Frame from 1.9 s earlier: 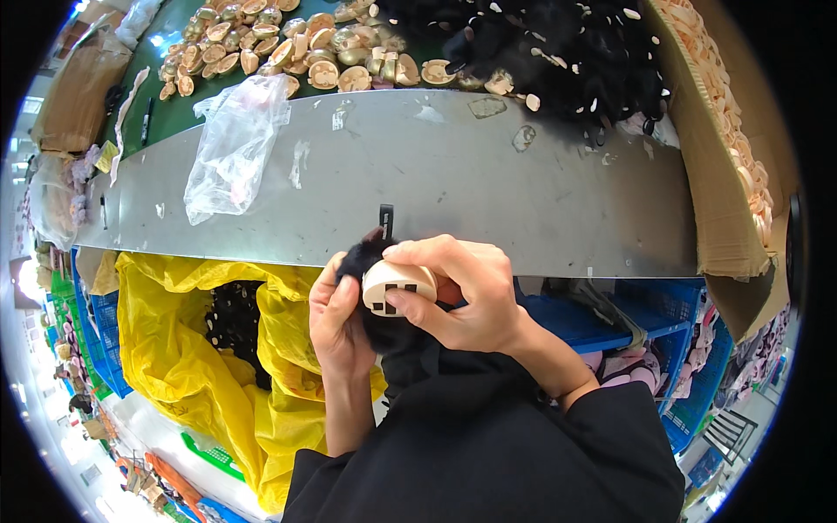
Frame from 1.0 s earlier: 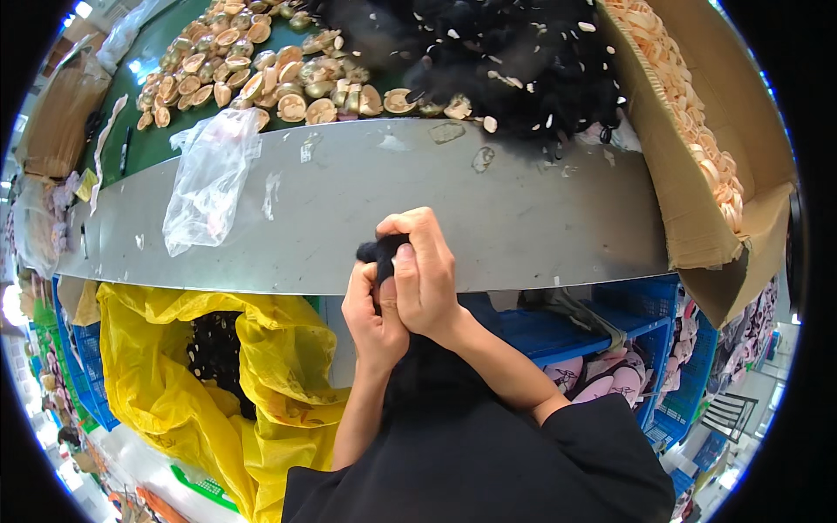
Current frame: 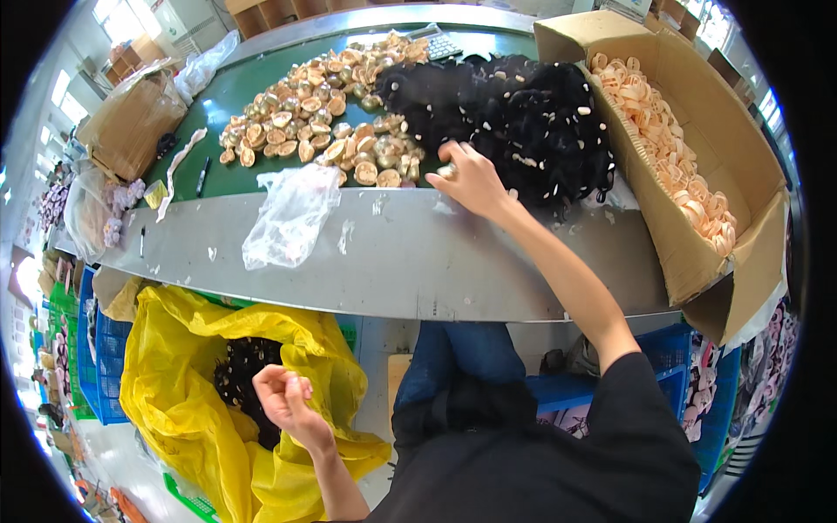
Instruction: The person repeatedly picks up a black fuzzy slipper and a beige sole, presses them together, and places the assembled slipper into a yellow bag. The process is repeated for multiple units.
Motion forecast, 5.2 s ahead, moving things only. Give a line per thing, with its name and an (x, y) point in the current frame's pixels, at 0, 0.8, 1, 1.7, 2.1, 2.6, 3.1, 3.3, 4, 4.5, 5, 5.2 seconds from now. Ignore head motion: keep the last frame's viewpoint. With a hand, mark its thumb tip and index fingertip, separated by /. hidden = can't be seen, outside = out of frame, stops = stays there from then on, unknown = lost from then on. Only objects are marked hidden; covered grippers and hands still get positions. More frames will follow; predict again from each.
black horned plush toy: hidden (436, 104) (440, 124) (425, 298) (403, 300) (394, 311) (398, 328) (401, 339) (398, 329) (410, 333) (416, 294) (414, 286)
gold and beige doll face shell: (446, 170) hidden hidden hidden hidden (443, 309) (443, 304) (447, 296) (449, 306) (457, 297) (428, 242) (419, 224)
left hand: (290, 378)/(284, 373) (420, 129)/(430, 113) (416, 139)/(427, 119) (396, 248)/(409, 257) (400, 313)/(389, 295) (384, 323)/(373, 298) (366, 315)/(379, 294) (362, 319)/(369, 296) (401, 328)/(364, 295) (404, 334)/(370, 286) (447, 307)/(432, 294) (438, 282)/(429, 271)
right hand: (433, 178)/(446, 158) (563, 333)/(569, 328) (560, 322)/(559, 324) (432, 306)/(434, 279) (422, 317)/(427, 322) (413, 325)/(414, 315) (415, 312)/(415, 317) (416, 305)/(418, 306) (417, 314)/(419, 321) (431, 294)/(440, 305) (425, 267)/(430, 261) (432, 261)/(440, 247)

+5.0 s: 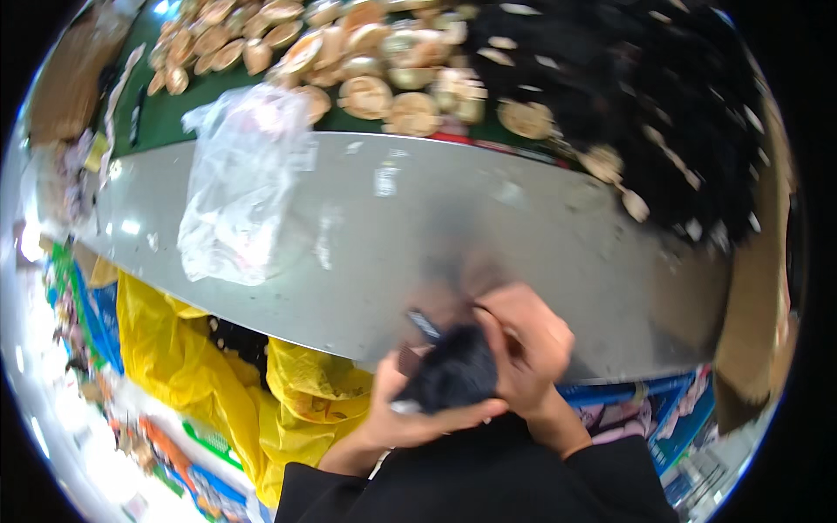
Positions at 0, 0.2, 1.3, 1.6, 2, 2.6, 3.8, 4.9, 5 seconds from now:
black horned plush toy: (451, 369) (449, 344) (367, 422) (374, 432) (383, 422) (416, 465) (409, 429) (418, 420) (420, 422)
gold and beige doll face shell: (516, 345) (518, 315) (445, 453) (452, 454) (437, 431) (462, 449) (454, 437) (461, 419) (460, 421)
left hand: (495, 405)/(476, 360) (490, 351)/(477, 315) (365, 428)/(351, 391) (383, 441)/(380, 422) (395, 434)/(389, 419) (399, 481)/(415, 409) (410, 428)/(410, 402) (428, 425)/(401, 419) (427, 425)/(399, 420)
right hand: (471, 310)/(483, 311) (487, 309)/(504, 274) (421, 454)/(413, 424) (422, 456)/(427, 429) (406, 421)/(432, 404) (431, 468)/(437, 436) (425, 452)/(443, 404) (427, 413)/(462, 388) (424, 414)/(459, 390)

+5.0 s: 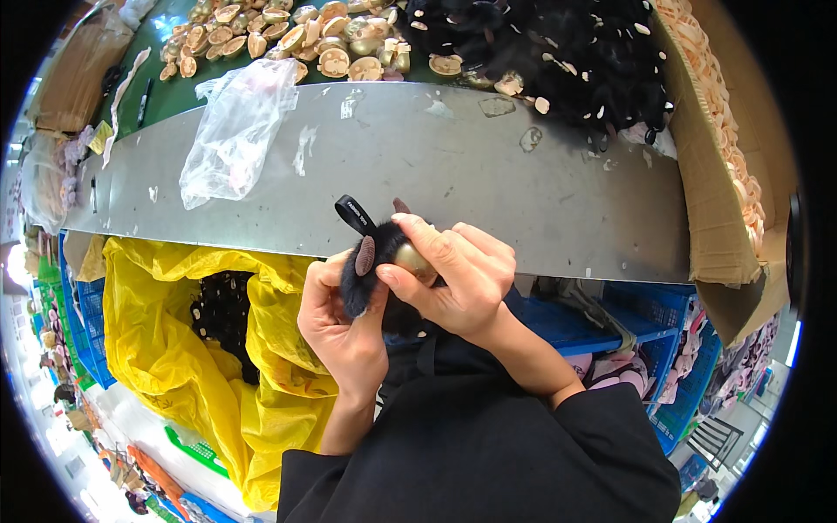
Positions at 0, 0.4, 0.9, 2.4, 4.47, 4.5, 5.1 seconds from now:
black horned plush toy: (378, 268) (387, 276) (421, 297) (436, 352) (459, 248) (465, 243) (442, 242)
gold and beige doll face shell: (415, 261) (422, 279) (447, 317) hidden hidden hidden hidden
left hand: (386, 275)/(360, 273) (405, 283)/(378, 265) (427, 314)/(413, 288) (422, 388)/(398, 345) (457, 269)/(432, 214) (457, 263)/(431, 208) (436, 251)/(418, 223)
right hand: (382, 260)/(405, 216) (411, 289)/(408, 231) (472, 344)/(426, 294) (438, 406)/(461, 362) (578, 231)/(584, 214) (616, 200)/(627, 176) (711, 107)/(715, 101)

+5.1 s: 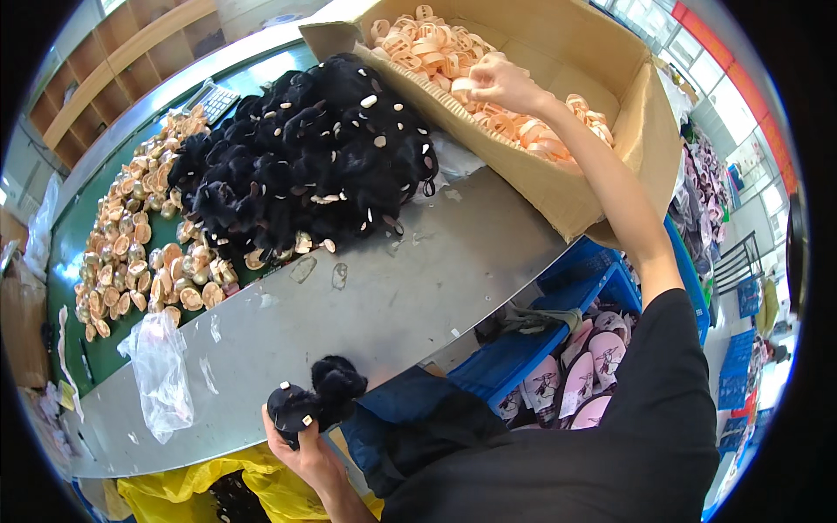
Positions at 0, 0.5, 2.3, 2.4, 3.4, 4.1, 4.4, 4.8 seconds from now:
black horned plush toy: (311, 399) (305, 422) (295, 441) (295, 441) (308, 448) (306, 436) (283, 428) (279, 418)
beige slotted plastic cap: (464, 89) (321, 414) (310, 424) (310, 424) (312, 428) (320, 430) (302, 431) (304, 423)
left hand: (308, 408)/(290, 396) (332, 411)/(311, 405) (322, 427)/(306, 419) (322, 428)/(305, 419) (345, 429)/(305, 417) (311, 427)/(275, 427) (286, 431)/(285, 430) (292, 431)/(291, 437)
right hand: (472, 91)/(473, 82) (316, 404)/(299, 387) (316, 422)/(314, 409) (314, 422)/(312, 407) (297, 431)/(301, 407) (283, 398)/(313, 414) (289, 441)/(305, 413) (284, 429)/(323, 413)

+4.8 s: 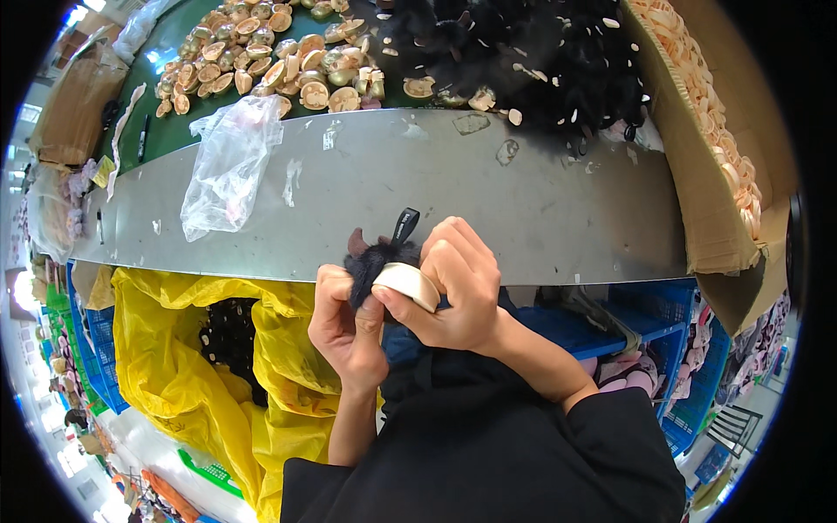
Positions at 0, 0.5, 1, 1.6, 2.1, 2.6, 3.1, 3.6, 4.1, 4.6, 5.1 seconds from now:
black horned plush toy: (375, 265) (396, 250) (388, 259) hidden hidden hidden hidden hidden hidden hidden hidden
beige slotted plastic cap: (407, 286) (411, 261) hidden hidden hidden hidden hidden hidden hidden hidden hidden
gold and beige doll face shell: (344, 101) (344, 101) (344, 101) (344, 101) (344, 101) (339, 98) (374, 1) outside (427, 59) (434, 261) (442, 273)
black horned plush toy: hidden hidden hidden hidden hidden hidden hidden hidden (379, 65) (365, 279) (384, 307)
left hand: (379, 288)/(370, 294) (402, 273)/(391, 277) (392, 283)/(384, 292) (199, 408)/(185, 403) (244, 371)/(237, 367) (259, 352)/(253, 350) (274, 353)/(276, 361) (290, 346)/(294, 369) (325, 320)/(317, 330) (353, 289)/(335, 261) (339, 312)/(354, 256)
right hand: (376, 282)/(437, 286) (421, 255)/(412, 236) (395, 230)/(406, 218) (350, 99)/(368, 82) (361, 95)/(379, 83) (356, 95)/(365, 86) outside/(386, 1) outside (404, 90)/(402, 59) (400, 283)/(398, 254) (413, 273)/(412, 280)

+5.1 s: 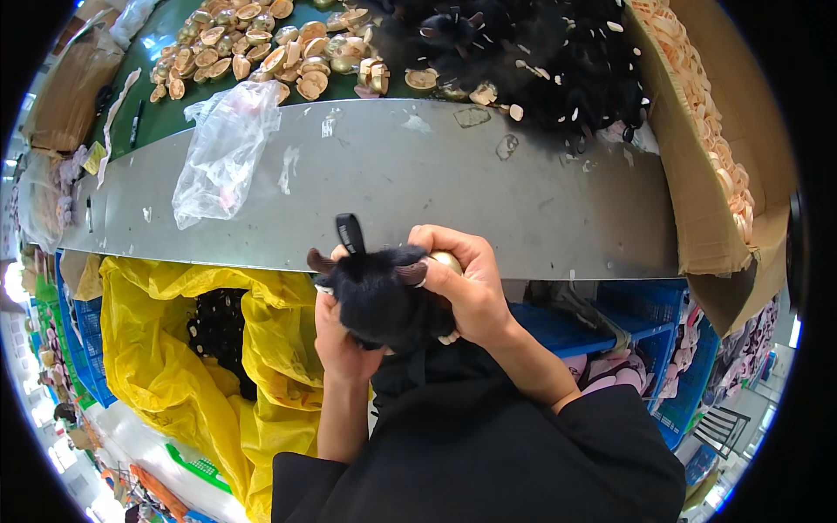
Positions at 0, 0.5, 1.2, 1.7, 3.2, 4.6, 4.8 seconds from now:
gold and beige doll face shell: (445, 264) (429, 278) (422, 291) (453, 271) (436, 299) (451, 272) (446, 264)
black horned plush toy: (382, 298) (376, 318) (373, 336) (365, 323) (365, 312) (412, 316) (418, 311)
left hand: (336, 303)/(351, 246) (346, 316)/(359, 274) (350, 353)/(377, 296) (393, 330)/(346, 260) (375, 312)/(358, 279) (401, 328)/(402, 290) (402, 322)/(415, 294)
right hand: (412, 264)/(411, 271) (390, 279)/(399, 286) (385, 296)/(396, 289) (418, 270)/(433, 233) (416, 302)/(400, 291) (420, 298)/(421, 265) (415, 281)/(415, 261)

